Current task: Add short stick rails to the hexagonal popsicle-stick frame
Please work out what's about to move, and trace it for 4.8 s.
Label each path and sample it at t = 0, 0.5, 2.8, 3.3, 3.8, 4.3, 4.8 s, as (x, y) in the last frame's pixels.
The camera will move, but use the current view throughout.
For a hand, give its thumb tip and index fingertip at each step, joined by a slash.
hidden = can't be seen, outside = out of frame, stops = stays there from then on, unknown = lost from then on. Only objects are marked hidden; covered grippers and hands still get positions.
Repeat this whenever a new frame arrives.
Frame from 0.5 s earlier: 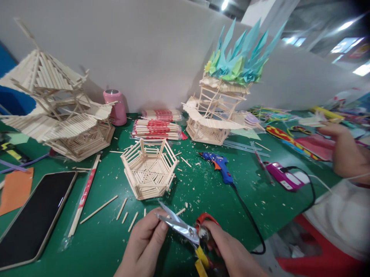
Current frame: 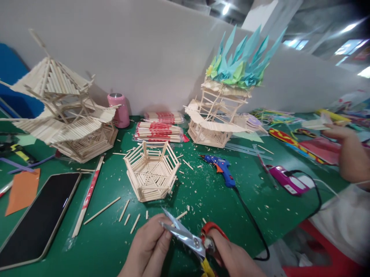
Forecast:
red and yellow handled scissors: hidden (200, 244) hidden hidden (197, 254) (204, 235) (197, 239)
short wooden stick: (161, 223) (171, 221) (166, 219) (167, 222) (167, 221) (176, 221) (161, 221)
left hand: (172, 229)/(181, 243) (181, 237)/(191, 240) (169, 229)/(176, 235) (167, 237)/(177, 232) (170, 238)/(182, 231) (169, 224)/(173, 233) (163, 220)/(167, 229)

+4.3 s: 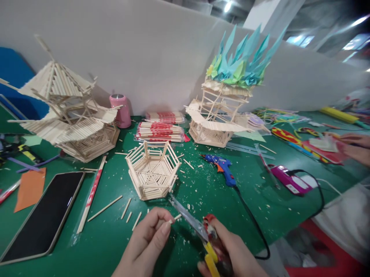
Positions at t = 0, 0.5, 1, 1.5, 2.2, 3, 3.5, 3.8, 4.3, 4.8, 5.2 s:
red and yellow handled scissors: (203, 232) (197, 236) (196, 237) (196, 239) (198, 239) (219, 194) (230, 188) stops
short wooden stick: (176, 219) (161, 218) (159, 219) (159, 219) (159, 219) (165, 224) (169, 227) (157, 227) (166, 203) (165, 170) (151, 174)
left hand: (169, 221)/(173, 230) (163, 217)/(167, 226) (163, 217)/(166, 228) (163, 219)/(167, 228) (163, 220)/(166, 232) unknown
right hand: (192, 250)/(197, 239) (202, 271)/(198, 231) (203, 271)/(197, 230) (200, 263)/(196, 234) (207, 267)/(196, 233) (221, 206)/(224, 194) (179, 239)/(168, 235) (169, 224)/(161, 227) (177, 203)/(169, 204) (177, 172)/(170, 172) (163, 171)/(157, 176)

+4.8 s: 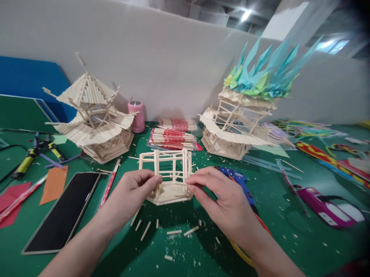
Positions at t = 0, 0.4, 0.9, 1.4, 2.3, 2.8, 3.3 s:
short wooden stick: (180, 183) (166, 185) (166, 185) (167, 187) (169, 186) (168, 187) (174, 186)
left hand: (165, 175)/(160, 190) (163, 172)/(154, 190) (165, 176)/(158, 192) (169, 183)/(163, 194) (167, 179)/(166, 190) (159, 173)/(150, 190) (171, 185)/(169, 196)
right hand: (193, 187)/(185, 185) (178, 184)/(172, 188) (176, 185)/(170, 191) (174, 186)/(170, 191) (181, 186)/(177, 194) stops

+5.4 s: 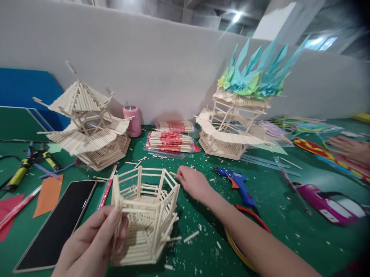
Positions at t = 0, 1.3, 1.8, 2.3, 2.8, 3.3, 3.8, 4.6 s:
hexagonal stick frame: (145, 216) (165, 178) stops
left hand: (122, 207)/(125, 228) (168, 173)/(162, 193) (164, 173)/(158, 191) (165, 176)/(157, 192) (170, 188)/(164, 193) (170, 191)/(163, 194) (169, 183)/(163, 194) (164, 177)/(158, 194)
right hand: (176, 175)/(177, 178) (177, 186)/(170, 189) (173, 185)/(169, 192) (172, 186)/(170, 193) (172, 187)/(169, 192) (186, 180)/(179, 181) (180, 185)/(181, 194) (179, 186)/(179, 194)

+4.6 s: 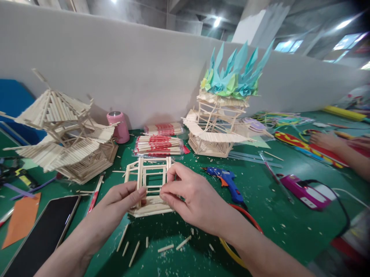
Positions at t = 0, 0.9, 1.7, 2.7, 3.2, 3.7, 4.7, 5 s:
short wooden stick: (153, 198) (161, 190) (162, 190) hidden hidden hidden hidden hidden
left hand: (148, 186)/(143, 204) (153, 193)/(151, 207) (157, 192)/(153, 207) (155, 197)/(154, 209) (158, 195)/(156, 208) (158, 191)/(161, 204) stops
right hand: (164, 193)/(164, 202) (168, 196)/(160, 192) (173, 198)/(164, 185) (169, 200)/(164, 166) (167, 200)/(177, 153) (168, 192)/(176, 171) (170, 196)/(166, 176) (168, 196)/(165, 175)

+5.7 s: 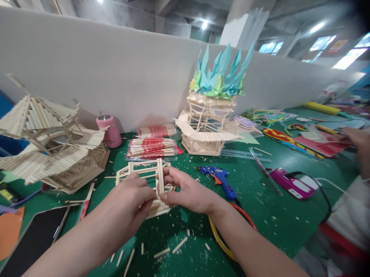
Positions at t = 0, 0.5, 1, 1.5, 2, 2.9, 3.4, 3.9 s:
hexagonal stick frame: (146, 188) (146, 187) (146, 187) (146, 187) (144, 187) (145, 190) (141, 195) (142, 200)
short wooden stick: hidden hidden hidden hidden (145, 199) (145, 199) (141, 207) (142, 210)
left hand: (151, 196)/(154, 211) (150, 195)/(154, 209) (152, 195)/(156, 208) (151, 196)/(152, 211) (127, 198)/(125, 189) (139, 199)/(132, 221) (136, 206)/(128, 227) (137, 215)/(129, 237)
right hand: (158, 200)/(152, 179) (160, 201)/(151, 179) (160, 201)/(154, 181) (160, 203)/(153, 182) (159, 196)/(153, 179) (173, 179)/(169, 174) (146, 203)/(151, 210) (149, 206)/(151, 215)

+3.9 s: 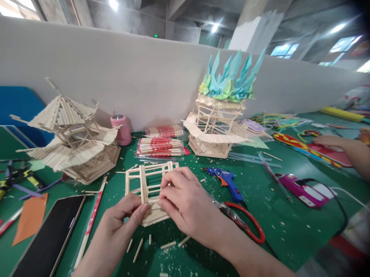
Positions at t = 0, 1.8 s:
red and yellow handled scissors: (230, 215) (223, 211)
short wooden stick: (154, 201) (176, 250)
left hand: (149, 204)/(141, 223) (181, 237)/(188, 244)
right hand: (161, 196)/(162, 205) (240, 221)/(235, 214)

